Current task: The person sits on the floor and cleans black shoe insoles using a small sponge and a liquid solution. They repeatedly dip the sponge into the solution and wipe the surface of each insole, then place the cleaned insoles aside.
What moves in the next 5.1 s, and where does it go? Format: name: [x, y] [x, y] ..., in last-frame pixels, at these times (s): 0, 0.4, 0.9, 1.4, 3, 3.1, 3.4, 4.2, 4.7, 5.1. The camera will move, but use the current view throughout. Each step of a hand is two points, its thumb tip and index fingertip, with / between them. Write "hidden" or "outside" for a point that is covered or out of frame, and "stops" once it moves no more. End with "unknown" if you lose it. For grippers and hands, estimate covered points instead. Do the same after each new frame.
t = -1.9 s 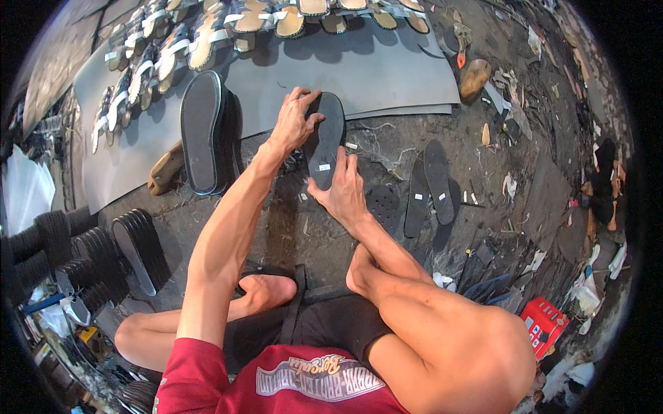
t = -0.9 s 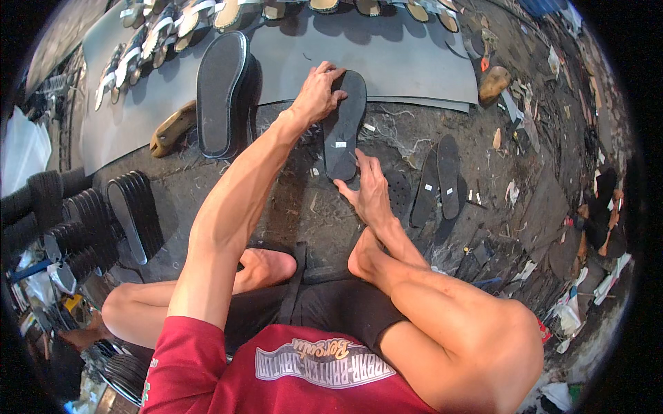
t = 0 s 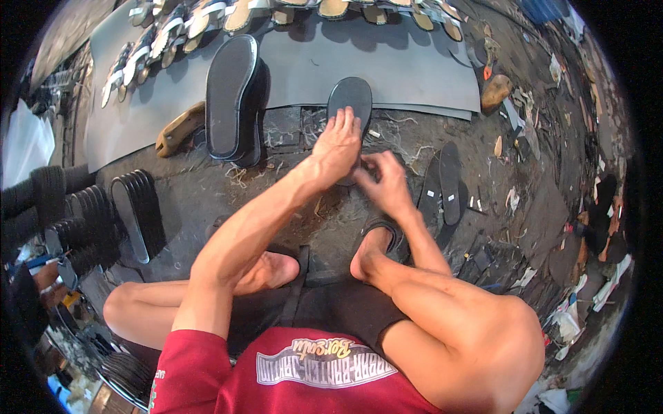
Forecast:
thin black insole with white label: [349, 116] [346, 128] [341, 130] [350, 117] [349, 133] [349, 133] [348, 131] [353, 126] stops
left hand: [345, 148]/[353, 116] [367, 159]/[360, 135] [368, 150]/[359, 128] [359, 153]/[358, 124] [359, 146]/[370, 123] [358, 148]/[369, 124] [344, 154]/[362, 124] [341, 166]/[356, 128] [346, 162]/[347, 135] [339, 156]/[349, 117]
right hand: [358, 175]/[366, 159] [357, 95]/[353, 106] [333, 101]/[334, 101] [376, 80]/[373, 80] [349, 197]/[347, 192] [352, 197]/[350, 192] [370, 181]/[367, 177] [398, 134]/[390, 139] [403, 108]/[392, 114] [380, 92]/[376, 90]

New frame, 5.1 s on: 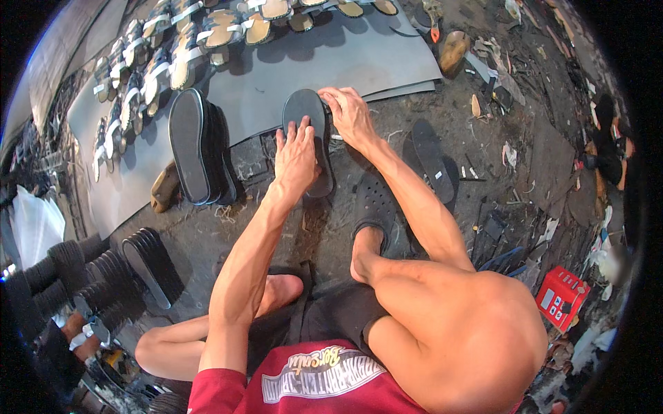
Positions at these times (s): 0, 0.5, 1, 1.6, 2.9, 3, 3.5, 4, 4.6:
thin black insole with white label: [309, 139] [308, 139] [320, 127] [422, 154] [426, 165] stops
thick black rubber sole: hidden hidden [306, 146] [304, 139] [233, 128] [269, 131] [368, 148] [359, 152] [250, 129]
left hand: [312, 169]/[308, 129] [316, 167]/[305, 132] [325, 195]/[287, 169] [324, 176]/[275, 148] [208, 200]/[238, 145] [231, 197]/[270, 148] [348, 234]/[321, 167] [333, 222]/[313, 183] [258, 183]/[233, 154]
right hand: [326, 96]/[323, 95] [353, 159]/[354, 160] [321, 159]/[345, 136] [413, 176]/[430, 164] [353, 150]/[355, 129] [354, 132]/[350, 103] [390, 130]/[366, 95] [375, 137]/[353, 106] [386, 163]/[403, 143]

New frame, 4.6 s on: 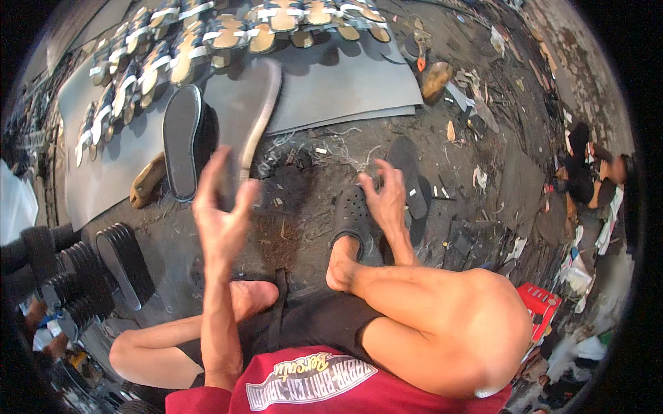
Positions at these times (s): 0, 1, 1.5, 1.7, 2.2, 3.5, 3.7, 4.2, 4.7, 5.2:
thin black insole with white label: [407, 174] [407, 169] [428, 184] [340, 179] [285, 184] [275, 175] [287, 169] [280, 197] [293, 184] [277, 184]
thick black rubber sole: [247, 129] [172, 139] [179, 144] stops
thin black insole with white label: [410, 174] [410, 174] [410, 174] [410, 174] [406, 171] [433, 161] [345, 159] [285, 196] [301, 180] [282, 177]
thin black insole with white label: [436, 186] [436, 186] [436, 186] [436, 186] [436, 186] [425, 169] [327, 173] [270, 209] [286, 206] [279, 196]
left hand: [248, 183]/[227, 151] [176, 168]/[159, 156] [307, 177]/[289, 152] [344, 188]/[340, 173] [298, 189]/[293, 178] [307, 186]/[308, 180] [322, 194]/[317, 178] [279, 219]/[271, 201] [289, 208]/[276, 191] [279, 190]/[271, 182]
right hand: [366, 177]/[384, 160] [402, 204]/[422, 176] [432, 199]/[415, 184] [373, 208]/[373, 187] [411, 196]/[428, 186] [416, 193]/[429, 182] [339, 201]/[339, 188] [343, 170]/[329, 154] [314, 181]/[290, 159] [341, 71]/[335, 59]

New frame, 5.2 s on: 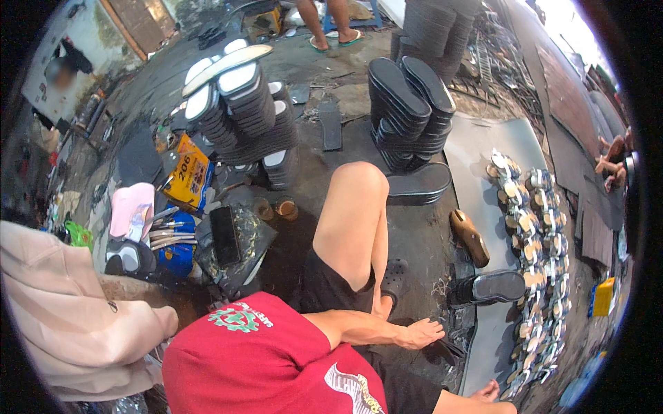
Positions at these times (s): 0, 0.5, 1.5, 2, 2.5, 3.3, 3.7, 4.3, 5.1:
thin black insole with white label: [440, 342] [268, 5] [192, 69] [214, 52] [210, 59] hidden hidden hidden hidden
thin black insole with white label: [442, 345] [267, 7] [192, 71] [214, 54] [210, 61] hidden hidden hidden hidden
thin black insole with white label: [440, 348] [269, 9] [193, 72] [214, 55] [211, 62] hidden hidden hidden hidden
left hand: [434, 341]/[440, 335] [250, 36]/[253, 9] [437, 262]/[449, 224] [238, 76]/[238, 70] [288, 77]/[292, 66] [368, 122]/[369, 127] [404, 168]/[405, 159] [424, 185]/[426, 173] [381, 201]/[389, 186]
right hand: [495, 381]/[502, 377] [557, 342]/[561, 335] [485, 253]/[486, 248] [480, 273]/[479, 262] [482, 287]/[480, 278] outside outside outside outside

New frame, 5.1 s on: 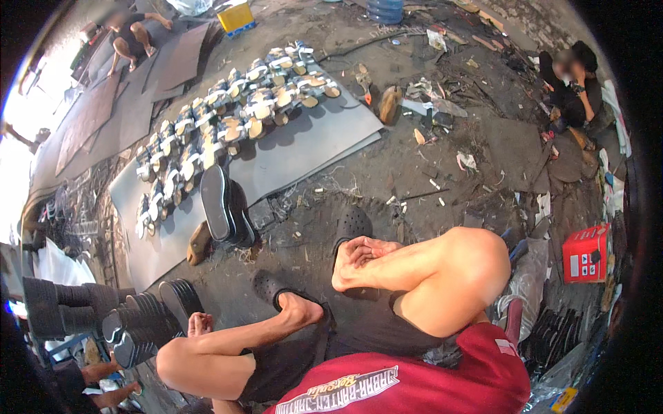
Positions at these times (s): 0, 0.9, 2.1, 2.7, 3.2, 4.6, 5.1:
small plastic tub of yellow liquid: [364, 80] [364, 80] [321, 241] [319, 238] [320, 224] [324, 213] [293, 211]
brush with orange handle: [367, 92] hidden [328, 227] [422, 182] [438, 218] [423, 228] [423, 228]
left hand: [206, 346]/[196, 339] [168, 297]/[162, 286] [333, 248]/[309, 233] [335, 248]/[315, 233] [343, 234]/[323, 219] [226, 214]/[194, 219] [230, 213]/[214, 211]
right hand: [377, 310]/[370, 288] [350, 97]/[370, 73] [318, 241]/[334, 219] [402, 171]/[421, 168] [418, 222]/[444, 209] [353, 234]/[338, 200] [345, 230]/[336, 201]

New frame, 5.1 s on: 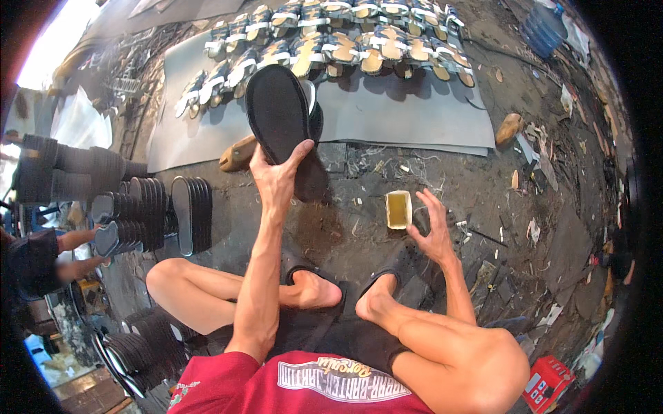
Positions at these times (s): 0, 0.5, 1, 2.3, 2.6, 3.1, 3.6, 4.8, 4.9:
thick black rubber sole: [279, 116] [297, 210] [318, 214] [365, 234] [363, 238] [360, 241] [353, 245] [308, 213] [304, 218]
left hand: [303, 143]/[282, 130] [261, 202]/[304, 190] [284, 198]/[328, 189] [335, 218]/[369, 206] [330, 208]/[370, 206] [335, 197]/[372, 197] [335, 192]/[371, 196] [276, 182]/[332, 177] [270, 194]/[322, 187]
right hand: [409, 225]/[419, 191] [387, 218]/[398, 199] [429, 211]/[408, 208] [366, 217]/[381, 158] unknown

